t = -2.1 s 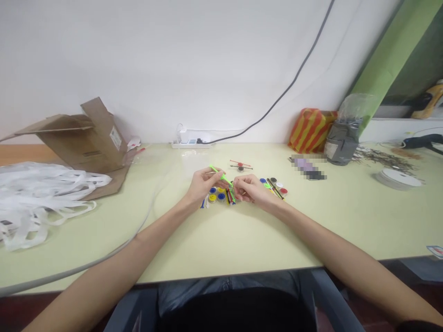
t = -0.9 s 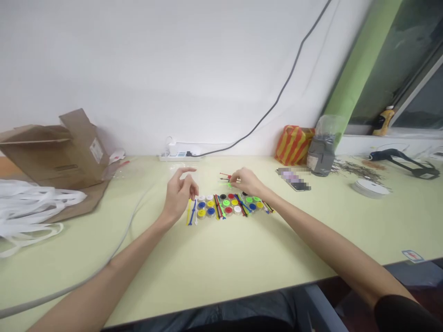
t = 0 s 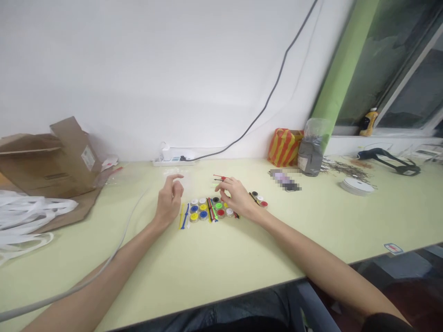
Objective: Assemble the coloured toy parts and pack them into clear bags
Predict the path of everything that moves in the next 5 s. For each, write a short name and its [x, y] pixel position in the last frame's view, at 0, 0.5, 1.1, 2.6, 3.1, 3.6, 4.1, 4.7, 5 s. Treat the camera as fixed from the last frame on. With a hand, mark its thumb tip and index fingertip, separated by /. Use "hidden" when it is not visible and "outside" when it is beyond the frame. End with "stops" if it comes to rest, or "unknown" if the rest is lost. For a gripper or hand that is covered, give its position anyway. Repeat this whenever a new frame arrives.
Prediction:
white toy disc: [195, 202] [195, 202] [195, 202] [168, 180] [168, 180] [205, 182] [204, 189] [209, 193] [209, 194]
white toy stick: [188, 217] [188, 217] [188, 217] [188, 217] [189, 213] [211, 186] [207, 191] [206, 193] [206, 195]
left hand: [180, 183]/[184, 178] [183, 189]/[189, 184] [194, 201]/[199, 200] [176, 180]/[172, 182] [174, 181]/[169, 177] [210, 186]/[207, 182] [214, 194]/[212, 187] [215, 197]/[216, 192] [214, 199]/[216, 193]
right hand: [223, 192]/[216, 194] [214, 201]/[206, 203] [208, 208]/[201, 205] [190, 213]/[187, 216] [188, 201]/[188, 206] [215, 181]/[220, 187] [212, 191]/[214, 192] [211, 192]/[214, 195] [211, 193]/[216, 197]

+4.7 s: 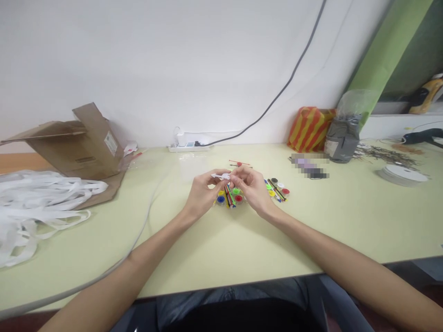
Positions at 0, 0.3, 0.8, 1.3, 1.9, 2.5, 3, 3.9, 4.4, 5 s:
white toy disc: [226, 176] [226, 177] [226, 178] [243, 163] [240, 174] stops
white toy stick: [222, 176] [223, 178] [223, 180] [238, 162] [238, 174] hidden hidden [239, 175] stops
blue toy disc: [211, 194] [211, 194] [211, 194] [211, 194] [211, 194] [211, 194] [205, 176] [192, 164] [210, 172] [218, 175]
blue toy stick: [198, 205] [198, 205] [198, 205] [198, 205] [198, 205] [198, 205] [198, 205] [197, 206] [214, 189] [224, 177]
left hand: [232, 181]/[233, 176] [231, 183]/[233, 177] [229, 183]/[233, 176] [216, 180]/[220, 157] [211, 178]/[219, 165] [212, 190]/[210, 192] [207, 179]/[208, 177] [190, 168]/[197, 167] [215, 174]/[211, 172] [228, 181]/[225, 176]
right hand: [228, 176]/[231, 179] [228, 177]/[233, 181] [232, 179]/[229, 178] [248, 162]/[246, 164] [242, 172]/[243, 173] [226, 182]/[223, 184] [212, 195]/[208, 196] [201, 195]/[199, 199] [215, 182]/[214, 186] [226, 171]/[227, 177]

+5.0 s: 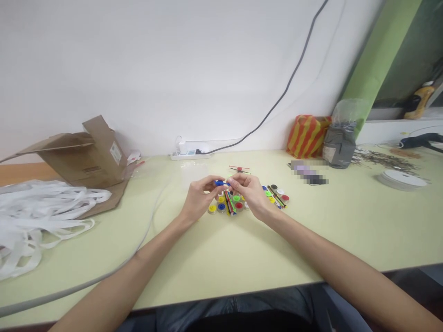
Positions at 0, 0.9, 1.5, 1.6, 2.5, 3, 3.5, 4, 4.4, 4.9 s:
blue toy disc: [219, 183] [221, 186] [237, 162] [237, 168] [238, 174] stops
blue toy stick: [224, 184] [218, 185] [233, 159] [235, 166] [233, 173] [235, 178] [235, 178] [235, 178] hidden hidden
yellow toy disc: [213, 208] [213, 208] [213, 208] [213, 208] [213, 208] [210, 209] [193, 171] [183, 170] [204, 173] [226, 184]
yellow toy stick: [193, 213] [193, 213] [193, 213] [193, 213] [193, 213] [193, 213] [193, 213] [188, 219] [219, 187] [224, 181]
left hand: [228, 188]/[226, 183] [229, 189]/[231, 186] [219, 182]/[220, 166] [217, 184]/[219, 169] [204, 183]/[212, 181] [200, 190]/[199, 194] [194, 166]/[196, 169] [186, 165]/[186, 171] [209, 177]/[206, 172] [229, 190]/[230, 186]
right hand: [226, 179]/[228, 184] [228, 178]/[232, 185] [240, 164]/[237, 162] [240, 167]/[239, 167] [238, 175]/[234, 174] [213, 210]/[212, 212] [202, 178]/[200, 178] [195, 207]/[193, 212] [220, 181]/[225, 185] [229, 178]/[234, 180]

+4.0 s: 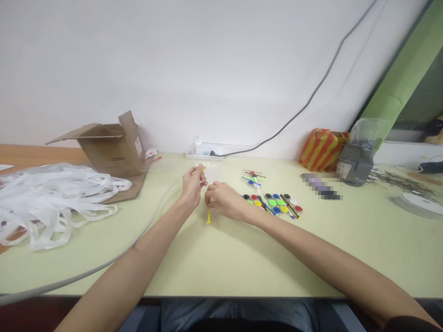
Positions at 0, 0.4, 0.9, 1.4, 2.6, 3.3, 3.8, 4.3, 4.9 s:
yellow toy disc: [203, 168] [224, 174] [245, 186] [245, 186] [238, 187] [238, 188] [238, 187] [238, 185] hidden
yellow toy stick: [209, 215] [245, 188] [248, 183] [247, 183] [237, 186] [237, 184] [236, 184] [238, 182] [264, 176]
left hand: [207, 164]/[205, 170] [229, 178]/[224, 172] [248, 193]/[248, 189] [246, 190]/[247, 187] [247, 192]/[243, 187] [246, 191]/[245, 187] [246, 191]/[246, 189] [244, 189]/[245, 177] [233, 188]/[239, 171]
right hand: [211, 205]/[209, 209] [242, 182]/[245, 187] [250, 180]/[252, 183] [251, 179]/[254, 183] [244, 190]/[243, 190] [243, 194]/[238, 190] [243, 192]/[239, 192] [245, 189]/[240, 188] [270, 177]/[268, 178]

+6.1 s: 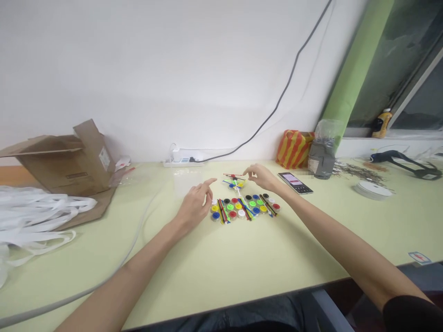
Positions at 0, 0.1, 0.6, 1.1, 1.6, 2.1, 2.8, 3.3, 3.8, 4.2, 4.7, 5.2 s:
clear plastic bag: [186, 182] [186, 182] [188, 182] [193, 176] [206, 185] [214, 184] [222, 186] [227, 187] [227, 194] [233, 202] [229, 205] [217, 187]
left hand: [209, 195]/[218, 185] [202, 192]/[212, 187] [190, 191]/[192, 184] [196, 184]/[202, 176] [199, 186]/[209, 175] [205, 184]/[210, 167] [210, 189]/[218, 173] [212, 191]/[221, 176] [209, 189]/[217, 186] [219, 203]/[238, 189] [215, 211]/[234, 186] [209, 197]/[212, 168]
right hand: [250, 178]/[243, 177] [253, 181]/[247, 179] [255, 184]/[249, 184] [258, 178]/[250, 176] [247, 188]/[242, 172] [240, 196]/[224, 192] [248, 185]/[244, 183] [245, 186]/[240, 175] [234, 202]/[227, 196] [228, 210]/[215, 211] [226, 220]/[212, 220] [241, 188]/[244, 189]

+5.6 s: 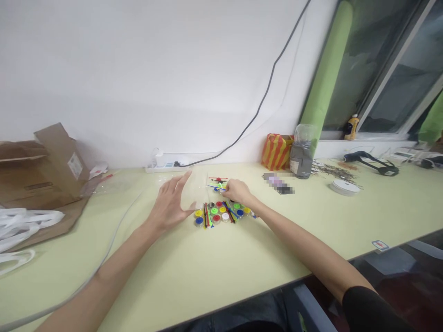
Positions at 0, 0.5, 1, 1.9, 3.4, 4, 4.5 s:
white toy disc: hidden [227, 169] [178, 179] hidden hidden hidden hidden
white toy stick: hidden [228, 169] [181, 176] hidden hidden hidden hidden
blue toy disc: [216, 189] [216, 189] [216, 189] [216, 189] [215, 191] [190, 149] [173, 194]
blue toy stick: [215, 188] [215, 188] [215, 188] [215, 188] [213, 190] [187, 153] [172, 192]
yellow toy disc: [226, 188] [226, 188] [224, 180] [221, 165] [173, 194] [177, 196] [178, 190]
yellow toy stick: hidden [225, 187] [225, 179] [224, 165] [178, 189] [182, 193] [181, 188]
clear plastic bag: [197, 191] [193, 191] [182, 189] [180, 190] [180, 181] stops
left hand: [195, 202]/[191, 172] [190, 200]/[189, 177] [192, 197]/[183, 177] [190, 197]/[178, 178] [190, 194]/[186, 184] [193, 199]/[190, 187] [191, 194]/[188, 184]
right hand: [226, 194]/[228, 195] [234, 169]/[233, 171] [193, 177]/[191, 175] [232, 165]/[233, 168] [215, 185]/[218, 185] [202, 143]/[201, 147] [218, 167]/[212, 167]

